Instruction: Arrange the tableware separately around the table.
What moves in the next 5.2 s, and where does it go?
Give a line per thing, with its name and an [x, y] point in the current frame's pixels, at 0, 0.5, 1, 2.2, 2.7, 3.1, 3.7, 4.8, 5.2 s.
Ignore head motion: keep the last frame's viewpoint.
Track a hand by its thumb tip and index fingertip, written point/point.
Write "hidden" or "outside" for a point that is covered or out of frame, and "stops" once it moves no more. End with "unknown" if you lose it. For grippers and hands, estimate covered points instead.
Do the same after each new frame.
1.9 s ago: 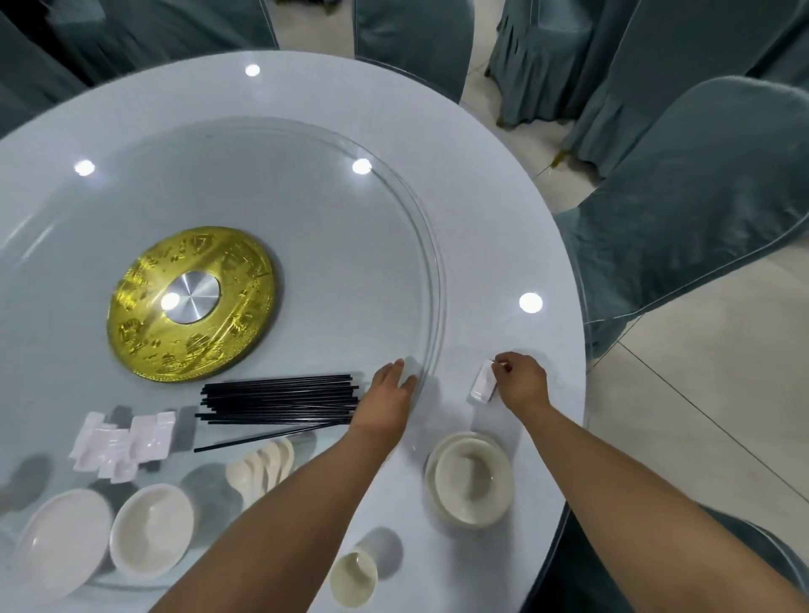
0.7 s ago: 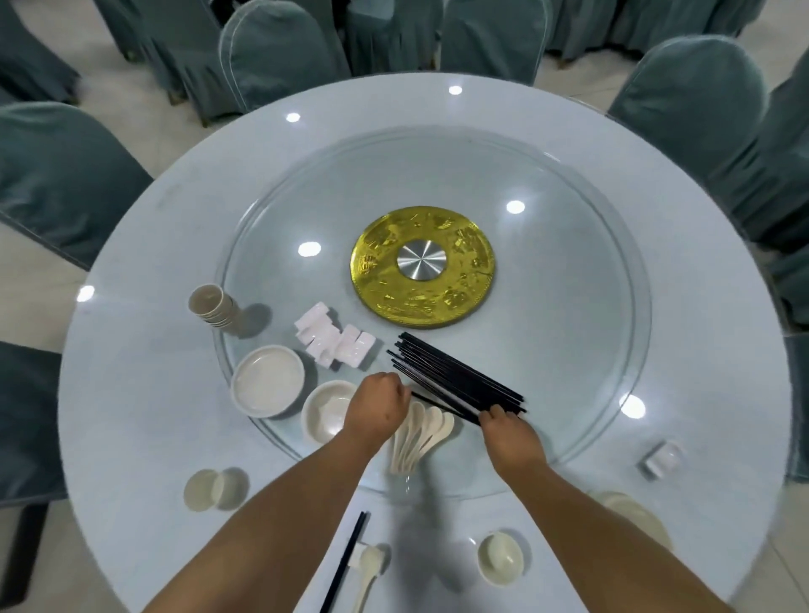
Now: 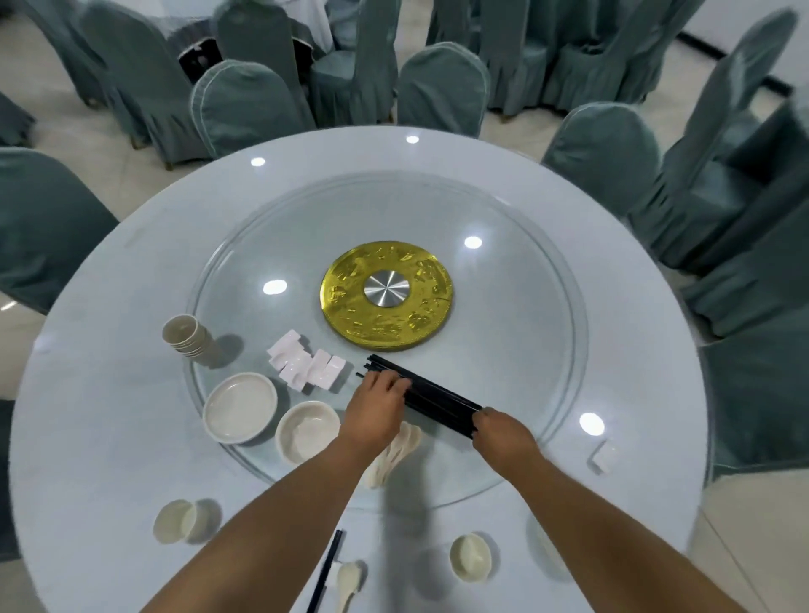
pair of black chopsticks: [436, 409] [481, 423] [479, 393] [570, 401] [633, 473] [620, 484] [621, 483] [627, 485] [627, 485]
left hand: [395, 399]/[403, 385] [436, 405]/[437, 412] [470, 416]/[473, 409] [577, 414]/[578, 419] [522, 408]/[519, 396] [516, 413]/[519, 395] [518, 410]/[519, 396] [365, 448]/[365, 448] [366, 458]/[361, 460]
right hand: [482, 429]/[481, 426] [541, 446]/[522, 424] [505, 446]/[500, 451] [597, 457]/[606, 472] [667, 504]/[665, 512] [663, 520]/[659, 527] [671, 523]/[668, 522] [430, 436]/[429, 442] [461, 463]/[461, 477]

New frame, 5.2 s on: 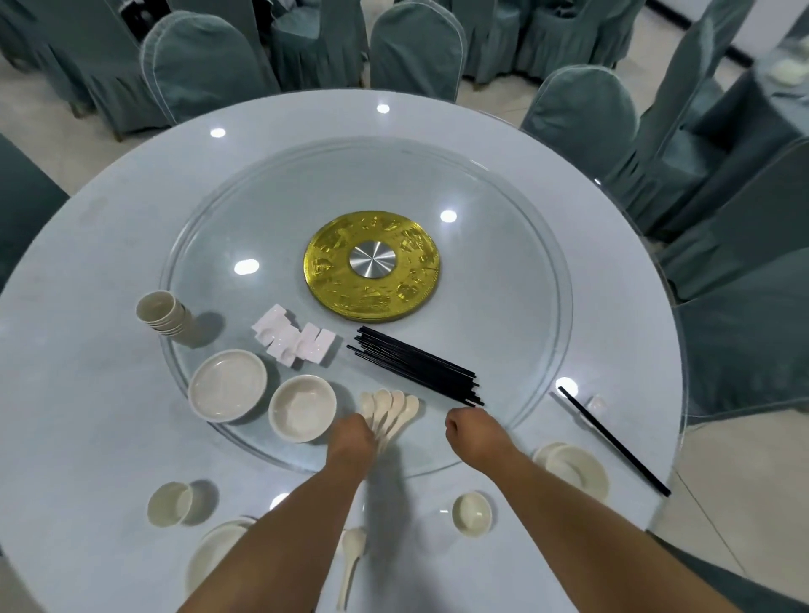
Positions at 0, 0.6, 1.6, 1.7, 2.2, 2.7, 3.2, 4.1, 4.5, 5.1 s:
white soup spoon: [368, 416] [424, 390] [622, 399] [617, 405] [607, 408] stops
small cream cup: [471, 513] [471, 513] [471, 513] [471, 513] [471, 513] [471, 513] [471, 513] [509, 512] stops
left hand: [364, 428]/[359, 430] [420, 415]/[419, 420] [536, 396]/[539, 401] [538, 387]/[541, 394] [547, 386]/[549, 389] [540, 390]/[543, 393] [508, 441]/[507, 446] [493, 493]/[498, 495] [449, 518]/[454, 520] outside
right hand: [459, 426]/[461, 439] [437, 413]/[449, 432] [640, 426]/[631, 434] [639, 427]/[630, 434] [634, 430]/[629, 434] [644, 428]/[639, 438] [613, 445]/[610, 463] [546, 505]/[534, 505] [547, 479]/[535, 476] outside

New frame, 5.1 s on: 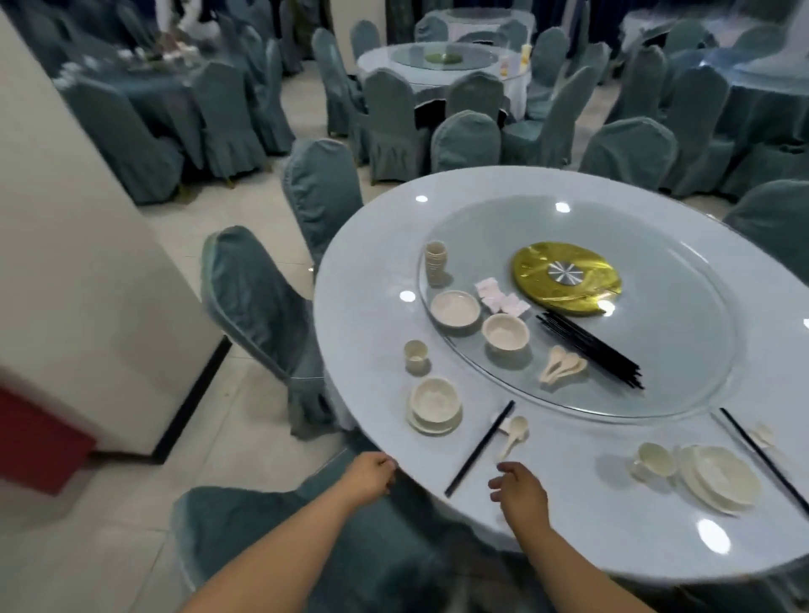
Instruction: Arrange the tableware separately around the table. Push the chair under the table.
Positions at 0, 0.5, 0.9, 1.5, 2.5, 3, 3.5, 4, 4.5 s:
chair with teal cover: [265, 322] [265, 322] [265, 322] [265, 322] [265, 322] [286, 315] [292, 330] [289, 349] [285, 364]
left hand: [391, 465]/[399, 475] [246, 513]/[263, 511] [202, 490]/[218, 486] [137, 394]/[151, 395] [206, 229]/[223, 227] [224, 239]/[247, 240] [236, 237]/[243, 251] [221, 246]/[223, 260] [201, 253]/[206, 267]
right hand: [506, 484]/[494, 471] [362, 505]/[355, 511] [290, 490]/[283, 499] [209, 419]/[205, 424] [219, 258]/[219, 263] [209, 264]/[237, 262] [214, 272]/[236, 267] [193, 282]/[208, 281] [176, 282]/[193, 286]

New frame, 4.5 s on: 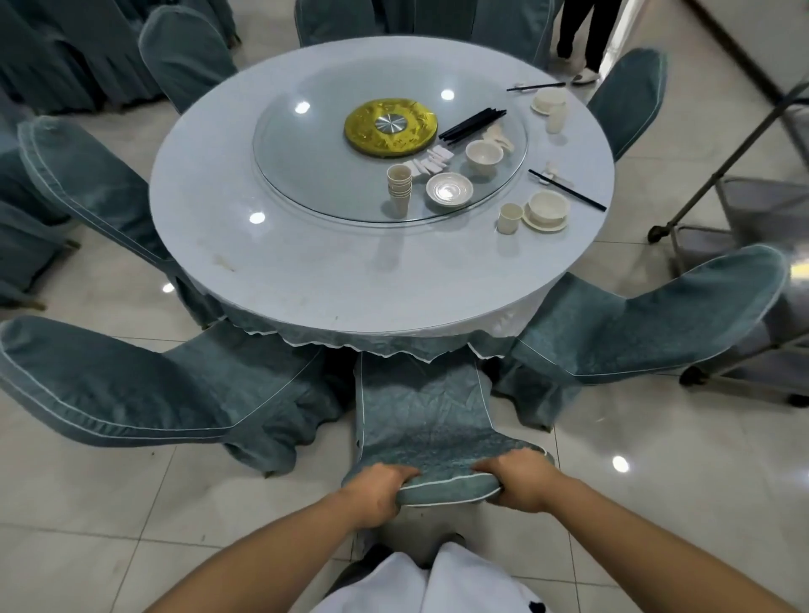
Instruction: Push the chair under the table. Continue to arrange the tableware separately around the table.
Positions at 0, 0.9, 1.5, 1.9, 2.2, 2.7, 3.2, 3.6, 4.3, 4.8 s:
chair with teal cover: [432, 439] [404, 379] stops
small cream cup: [399, 174] [399, 174] [399, 174] [399, 174] [399, 174] [399, 174] [399, 174] [370, 180] [347, 171] [339, 156]
left hand: [394, 497]/[423, 477] [250, 358]/[241, 377] [250, 251]/[244, 263] [289, 203]/[290, 208] [316, 191]/[321, 200] [328, 202]/[337, 200] [315, 201]/[323, 200] [360, 176]/[361, 163] [345, 174]/[343, 161] [336, 159]/[332, 143]
right hand: [487, 494]/[474, 474] [322, 377]/[319, 389] [323, 271]/[327, 278] [365, 216]/[368, 220] [386, 210]/[386, 220] [403, 208]/[409, 207] [391, 213]/[403, 208] [374, 203]/[389, 195] [376, 205]/[389, 200] [377, 201]/[383, 204]

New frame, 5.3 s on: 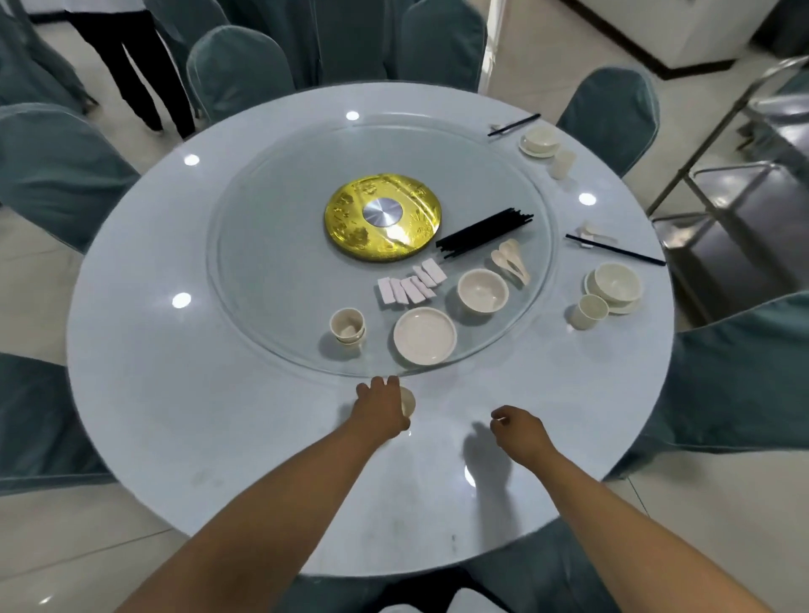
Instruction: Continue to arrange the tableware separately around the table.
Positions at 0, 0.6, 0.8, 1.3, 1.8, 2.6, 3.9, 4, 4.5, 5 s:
small cream cup: [402, 402] [428, 417] [439, 414] [432, 416] stops
small white plate: [425, 336] [425, 336] [425, 336] [425, 336] [400, 311] [483, 350] [518, 432] [513, 440] stops
left hand: [409, 420]/[393, 383] [439, 434]/[419, 398] [449, 430]/[431, 396] [381, 362]/[376, 358] [384, 344]/[383, 339] [445, 355]/[444, 358] [493, 401]/[484, 406] [487, 384]/[480, 391] [433, 308]/[431, 307] [448, 298]/[451, 293]
right hand: [497, 422]/[492, 416] [481, 414]/[475, 410] [483, 409]/[476, 406] [451, 363]/[449, 356] [441, 352]/[437, 354] [508, 376]/[504, 376] [565, 453]/[554, 460] [562, 431]/[551, 440] [493, 332]/[493, 331] [494, 309]/[490, 315]

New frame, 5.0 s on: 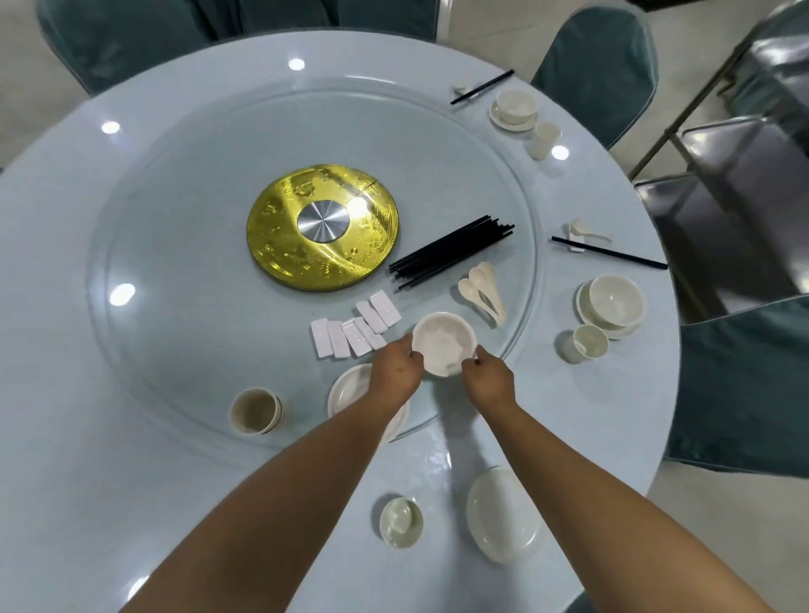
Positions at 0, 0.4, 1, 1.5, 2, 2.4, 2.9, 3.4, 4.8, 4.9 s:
white bowl: [444, 343] [448, 337] [506, 427] [515, 508] stops
white chopstick rest: [321, 337] [321, 337] [321, 337] [321, 337] [321, 337] [321, 337] [321, 337] [316, 342] [545, 433] [546, 423]
left hand: [413, 353]/[417, 340] [415, 344]/[414, 342] [477, 423]/[473, 419] [484, 505]/[477, 515] [474, 495]/[466, 507] [403, 393]/[402, 401] [314, 340]/[309, 320] [312, 336]/[295, 324] [462, 465]/[495, 419] [464, 463]/[496, 418]
right hand: [472, 361]/[467, 368] [474, 345]/[478, 344] [551, 446]/[537, 441] [568, 532]/[558, 540] [575, 508]/[574, 523] [522, 409]/[520, 426] [469, 359]/[460, 357] [481, 357]/[470, 352] [554, 446]/[552, 448] [553, 437]/[551, 441]

